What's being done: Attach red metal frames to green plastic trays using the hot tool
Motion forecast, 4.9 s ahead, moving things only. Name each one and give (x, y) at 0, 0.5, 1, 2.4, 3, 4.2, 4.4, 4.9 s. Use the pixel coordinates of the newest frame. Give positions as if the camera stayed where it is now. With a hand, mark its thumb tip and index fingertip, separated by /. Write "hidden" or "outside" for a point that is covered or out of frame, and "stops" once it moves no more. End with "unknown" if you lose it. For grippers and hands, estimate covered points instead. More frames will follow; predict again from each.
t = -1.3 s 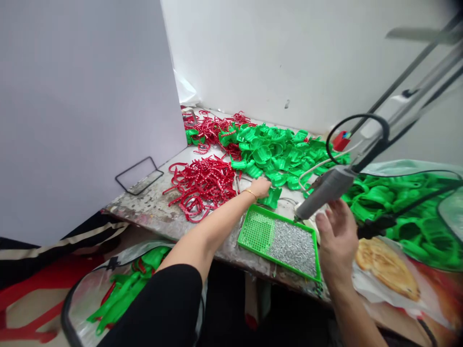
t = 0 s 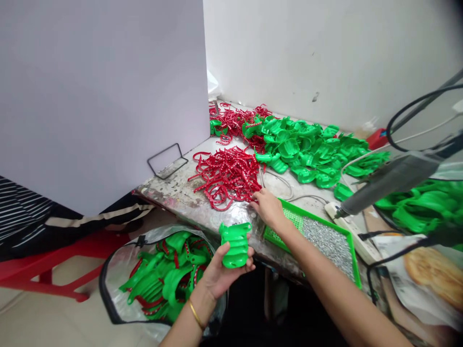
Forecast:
gray electric screwdriver: (387, 181) (387, 181) (387, 181) (387, 181) (387, 181) (395, 175) (397, 170) (369, 188)
green plastic tray: (235, 245) (240, 240) (253, 243) (267, 251) (268, 253) (289, 276) (288, 272) (287, 271)
red toothed U-shaped frame: (256, 193) (272, 204) (284, 246) (277, 270) (276, 267) (296, 297) (293, 294) (290, 289)
left hand: (231, 243)/(249, 238) (235, 239)/(251, 232) (253, 244)/(265, 237) (273, 280)/(283, 250) (293, 291)/(292, 252) (292, 289)/(311, 275) (289, 281)/(311, 276) (286, 277)/(308, 273)
right hand: (252, 204)/(252, 202) (280, 196)/(274, 196) (301, 233)/(293, 225) (282, 252)/(281, 252) (283, 254)/(281, 254) (341, 182)/(354, 171) (334, 175)/(335, 166) (320, 190)/(318, 187)

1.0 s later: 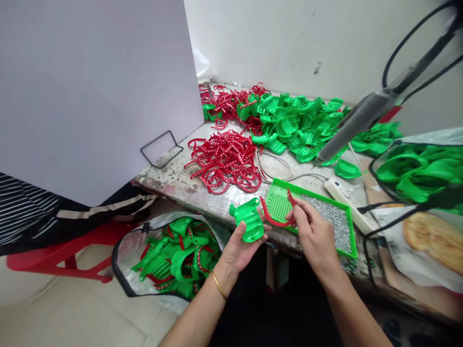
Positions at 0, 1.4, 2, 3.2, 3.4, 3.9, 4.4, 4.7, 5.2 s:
gray electric screwdriver: (357, 123) (357, 123) (357, 123) (367, 129) (361, 129) (343, 158) (333, 163) (332, 162) (366, 174)
green plastic tray: (248, 221) (260, 227) (261, 228) (283, 248) (283, 246) stops
red toothed U-shaped frame: (276, 221) (270, 243) (269, 240) (289, 266) (286, 263) stops
left hand: (246, 221)/(259, 214) (262, 250)/(276, 224) (282, 259)/(284, 225) (284, 259)/(304, 246) (282, 252)/(304, 247) (279, 249)/(302, 245) stops
right hand: (293, 206)/(287, 200) (276, 227)/(275, 227) (276, 229)/(276, 229) (336, 152)/(351, 139) (328, 145)/(330, 136) (314, 164)/(314, 162) (308, 168)/(308, 167) (307, 168)/(307, 167) (319, 182)/(319, 179)

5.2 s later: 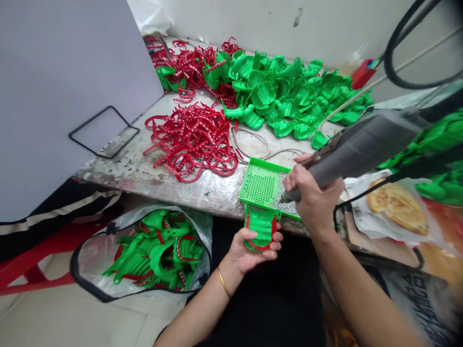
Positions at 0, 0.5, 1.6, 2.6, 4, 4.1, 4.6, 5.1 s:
gray electric screwdriver: (351, 154) (344, 190) (325, 131) (317, 132) (289, 185) (307, 166) (306, 132) (303, 133)
right hand: (295, 164)/(295, 160) (291, 191)/(293, 187) (289, 142)/(289, 140) (287, 142)/(288, 140) (260, 187)/(263, 179) (274, 171)/(278, 161) (281, 142)/(283, 140) (280, 143)/(281, 141)

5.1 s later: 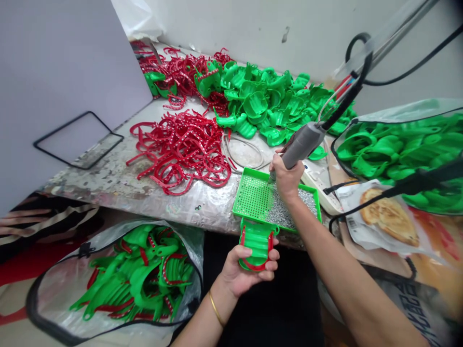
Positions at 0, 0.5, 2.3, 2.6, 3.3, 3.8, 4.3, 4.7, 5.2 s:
gray electric screwdriver: (300, 147) (298, 147) hidden hidden hidden outside outside outside (367, 97)
green plastic tray: (256, 243) (256, 244) (257, 244) (258, 246) (167, 273) hidden hidden hidden hidden
red toothed U-shaped frame: (257, 265) (256, 265) (256, 265) (257, 266) (168, 294) hidden hidden hidden hidden
left hand: (250, 252)/(277, 244) (250, 252)/(276, 243) (254, 253)/(268, 243) (253, 252)/(270, 240) (153, 281)/(146, 258) (164, 268)/(164, 243) (182, 282)/(178, 254) (271, 162)/(270, 146) (274, 140)/(273, 142)
right hand: (274, 155)/(275, 152) (275, 155)/(277, 152) (273, 262)/(282, 256) (272, 269)/(283, 264) unknown

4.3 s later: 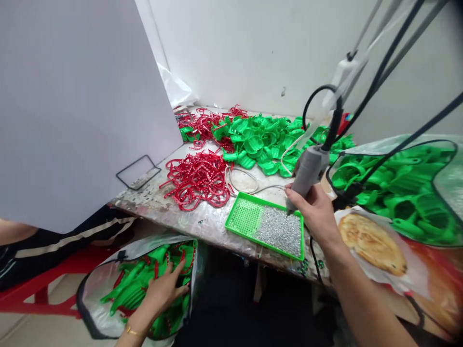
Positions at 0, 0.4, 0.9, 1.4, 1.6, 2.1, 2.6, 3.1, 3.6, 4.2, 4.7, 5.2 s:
gray electric screwdriver: (307, 175) (304, 171) (273, 160) stops
green plastic tray: (270, 168) (270, 168) (265, 168) (236, 216) (221, 210) (189, 215) (193, 225) (200, 226) (214, 227) (210, 228) (215, 232) (217, 234)
red toothed U-shaped frame: hidden hidden hidden hidden hidden hidden (206, 186) (229, 194) (216, 230) (225, 237) (221, 245) (223, 249)
left hand: (182, 286)/(183, 262) (253, 188)/(254, 176) (262, 172)/(262, 173) (216, 207)/(222, 204) (209, 217)/(221, 202) (186, 212)/(201, 205) (185, 218)/(203, 215) (192, 219)/(210, 215) (204, 220)/(220, 218) (200, 231)/(223, 224) (201, 239)/(230, 228) (205, 244)/(231, 230)
right hand: (288, 191)/(291, 184) (286, 189)/(293, 181) (287, 195)/(301, 181) (241, 217)/(240, 208) (229, 221)/(227, 212) (194, 217)/(188, 213) (205, 188)/(206, 189) (229, 194)/(231, 195) (220, 212)/(219, 206) (232, 219)/(233, 219) (230, 230)/(232, 230) (234, 234)/(234, 234)

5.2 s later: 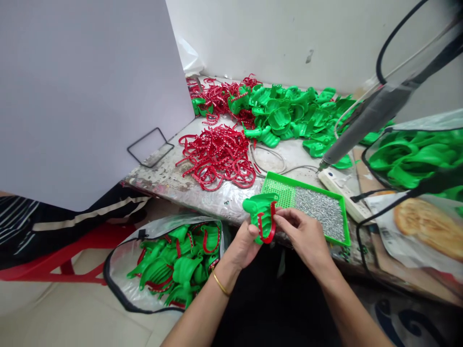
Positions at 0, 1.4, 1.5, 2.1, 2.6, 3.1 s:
green plastic tray: (261, 214) (261, 216) (261, 217) (262, 218) (262, 230) (280, 246)
red toothed U-shaped frame: (268, 231) (268, 229) (268, 229) (271, 236) (269, 250) (285, 268)
left hand: (255, 226)/(275, 211) (276, 240)/(275, 213) (276, 239)/(276, 213) (268, 229)/(279, 215) (261, 235)/(281, 228) (276, 253)/(300, 250)
right hand: (276, 215)/(274, 215) (275, 221)/(275, 221) (275, 221)/(275, 221) (278, 221)/(281, 216) (309, 202)/(322, 195) (323, 142)/(339, 128)

